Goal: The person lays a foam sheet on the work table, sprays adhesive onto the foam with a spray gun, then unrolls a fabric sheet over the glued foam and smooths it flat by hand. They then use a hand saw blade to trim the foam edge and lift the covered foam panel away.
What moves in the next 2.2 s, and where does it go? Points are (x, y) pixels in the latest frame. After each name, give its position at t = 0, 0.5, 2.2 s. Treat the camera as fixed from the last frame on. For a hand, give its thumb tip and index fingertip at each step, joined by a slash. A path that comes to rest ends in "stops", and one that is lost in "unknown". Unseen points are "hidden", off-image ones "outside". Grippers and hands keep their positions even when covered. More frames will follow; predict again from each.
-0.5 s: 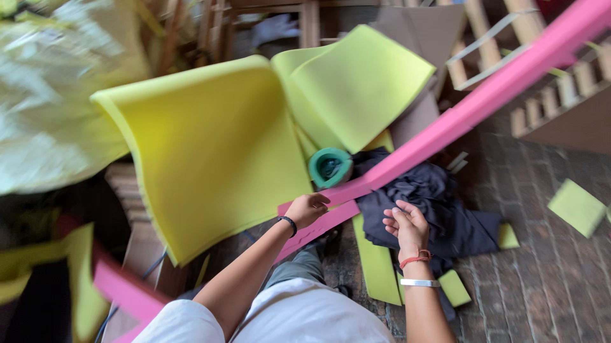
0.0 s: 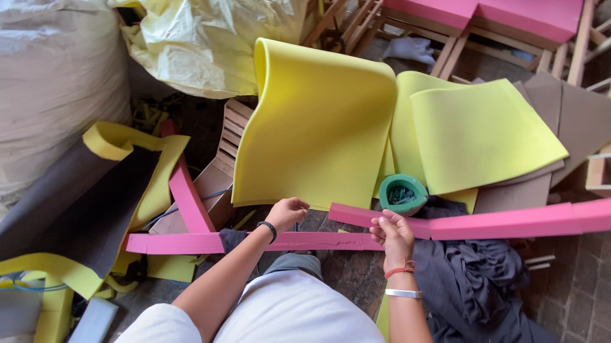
large folded yellow foam sheet: (315, 129) (315, 129) (323, 90)
left hand: (306, 212)/(308, 208) (284, 181)/(287, 179) (368, 48)/(360, 51)
right hand: (383, 219)/(384, 212) (342, 190)/(345, 186) (350, 148)/(388, 134)

